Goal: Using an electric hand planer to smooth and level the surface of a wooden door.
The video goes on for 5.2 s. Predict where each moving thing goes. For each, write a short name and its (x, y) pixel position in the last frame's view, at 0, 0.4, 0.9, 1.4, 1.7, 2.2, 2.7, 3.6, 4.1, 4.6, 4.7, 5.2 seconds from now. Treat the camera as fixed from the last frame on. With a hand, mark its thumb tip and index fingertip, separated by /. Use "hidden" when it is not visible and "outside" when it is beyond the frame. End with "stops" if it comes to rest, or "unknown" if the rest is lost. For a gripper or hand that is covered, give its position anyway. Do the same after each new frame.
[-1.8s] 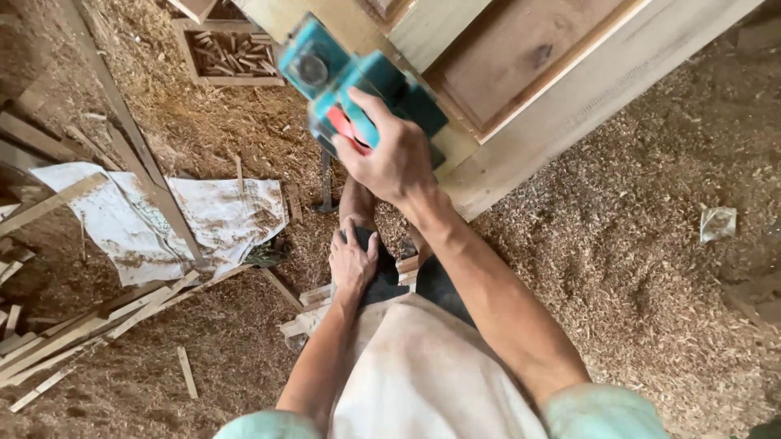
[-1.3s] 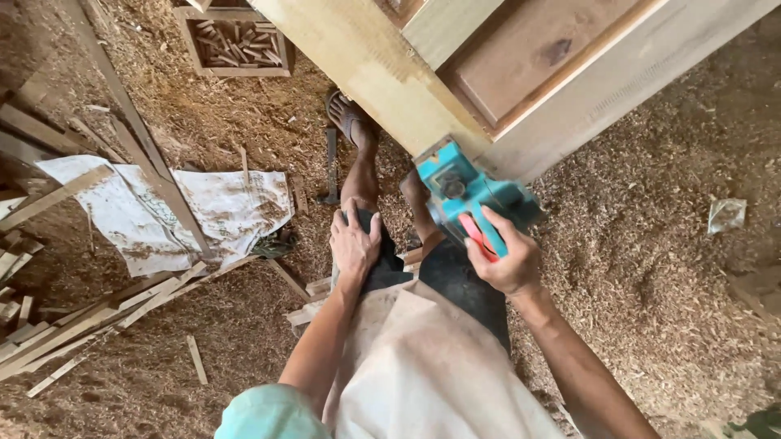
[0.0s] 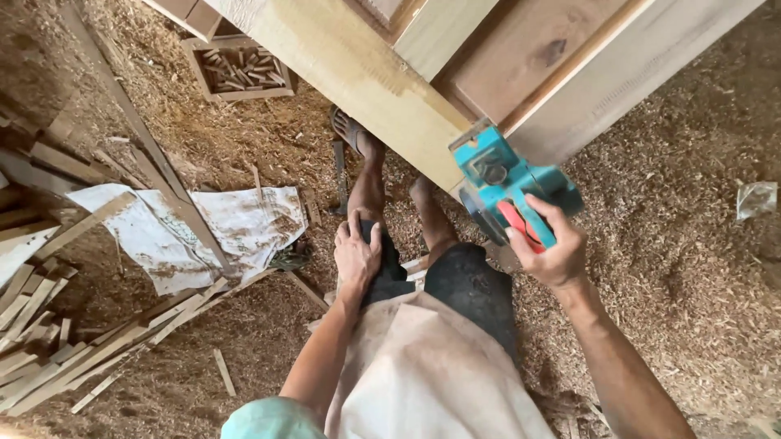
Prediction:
teal electric hand planer: (510, 195) (340, 44) (331, 127) (519, 206) (468, 131) outside (409, 154) (246, 22) (349, 127) (412, 35) outside (407, 61)
left hand: (378, 228)/(356, 211) (368, 225)/(350, 212) (307, 225)/(308, 226) (323, 210)/(322, 215) (324, 216)/(325, 222) (316, 222)/(323, 228) (328, 226)/(333, 228) (317, 236)/(324, 240) outside outside outside outside
right hand: (511, 234)/(527, 203) (331, 85)/(338, 41) (328, 182)/(343, 125) (509, 249)/(531, 218) (456, 180)/(470, 140) (262, 3)/outside (407, 206)/(417, 165) (229, 64)/(239, 21) (339, 159)/(380, 130) (408, 41)/(453, 30) outside (402, 82)/(449, 69)

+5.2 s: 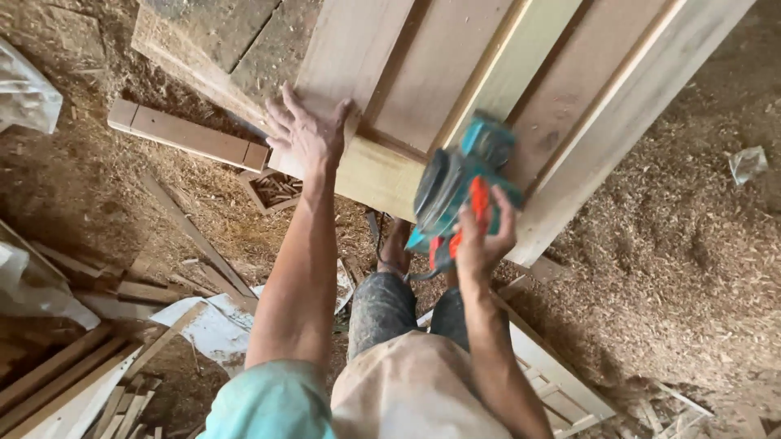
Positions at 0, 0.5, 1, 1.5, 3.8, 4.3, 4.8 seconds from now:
teal electric hand planer: (464, 189) (529, 100) (563, 275) (597, 326) outside outside outside
left hand: (347, 106)/(282, 87) (340, 102)/(280, 88) (380, 169)/(330, 145) (555, 308)/(564, 291) outside outside outside
right hand: (466, 206)/(495, 187) (544, 82)/(575, 58) (571, 292)/(595, 264) (587, 360)/(606, 332) unknown

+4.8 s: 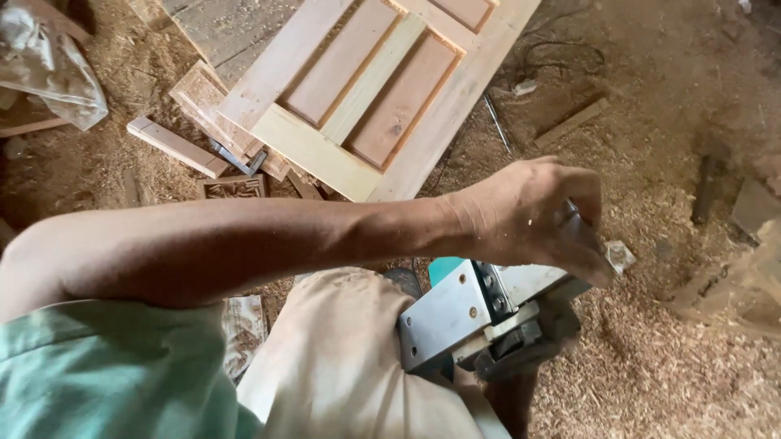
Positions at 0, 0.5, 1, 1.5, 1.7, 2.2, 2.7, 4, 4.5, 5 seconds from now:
teal electric hand planer: (498, 307) (482, 235) (418, 213) (387, 177) (366, 156) (286, 94) (336, 172) (434, 261) (399, 199) (322, 145)
left hand: (605, 281)/(585, 238) (381, 112)/(390, 100) (315, 297)/(294, 285) (307, 287)/(288, 277) (305, 283)/(285, 273) (296, 268)/(280, 264) (294, 266)/(282, 266) (324, 238)/(314, 218) (314, 280)/(301, 276) (312, 274)/(301, 271)
right hand: outside (536, 256)/(520, 215) (422, 230)/(429, 209) (387, 196)/(392, 175) (366, 175)/(369, 155) (274, 106)/(280, 92) (318, 189)/(329, 172) (422, 282)/(438, 262) (397, 221)/(403, 200) (305, 165)/(310, 145)

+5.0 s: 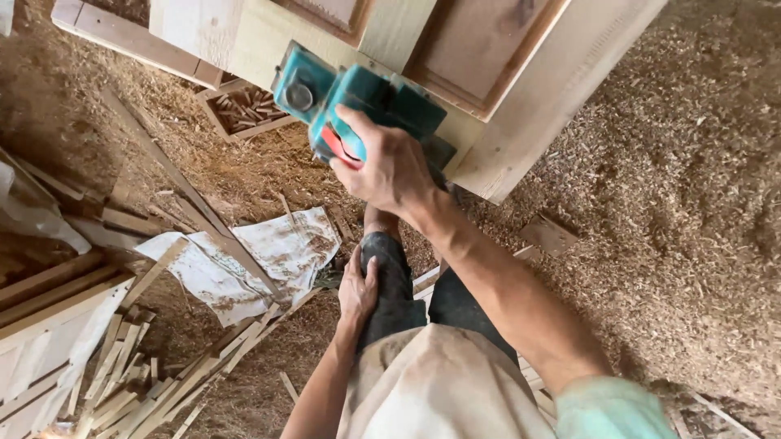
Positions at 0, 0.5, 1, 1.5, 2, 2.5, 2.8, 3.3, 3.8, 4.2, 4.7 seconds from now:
teal electric hand planer: (356, 112) (532, 223) (365, 125) (323, 149) (543, 298) (574, 271) (565, 277) (587, 319) (602, 305) (619, 296) (627, 244)
left hand: (374, 258)/(359, 244) (372, 258)/(359, 243) (360, 251)/(351, 238) (322, 253)/(317, 239) (419, 175)/(406, 135) (426, 174)/(414, 133) (530, 140)/(542, 80) (416, 282)/(421, 242) (452, 232)/(445, 223) (463, 189)/(439, 175) (464, 205)/(437, 191)
right hand: (334, 164)/(333, 116) (534, 262)/(544, 231) (334, 168)/(336, 130) (299, 203)/(295, 150) (516, 329)/(541, 302) (559, 303)/(586, 274) (559, 298)/(580, 282) (581, 333)/(602, 322) (595, 321)/(616, 305) (611, 312)/(640, 283) (640, 263)/(687, 228)

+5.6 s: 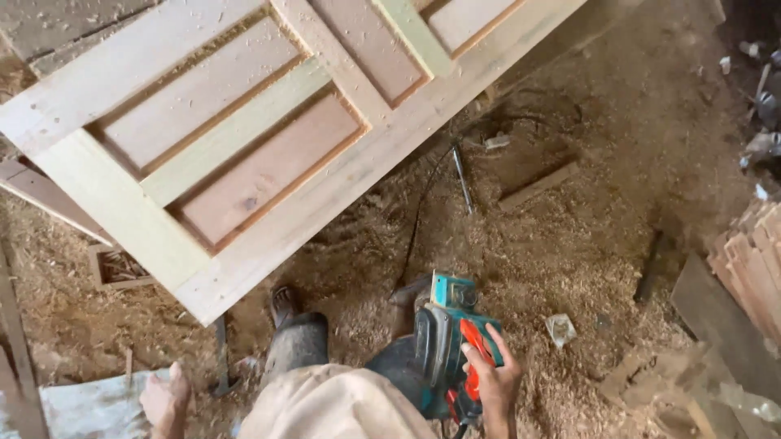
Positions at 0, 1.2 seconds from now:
teal electric hand planer: (454, 341) (661, 121)
left hand: (175, 361)/(161, 382) (532, 69)/(500, 24)
right hand: (468, 345)/(492, 325) (673, 119)/(682, 117)

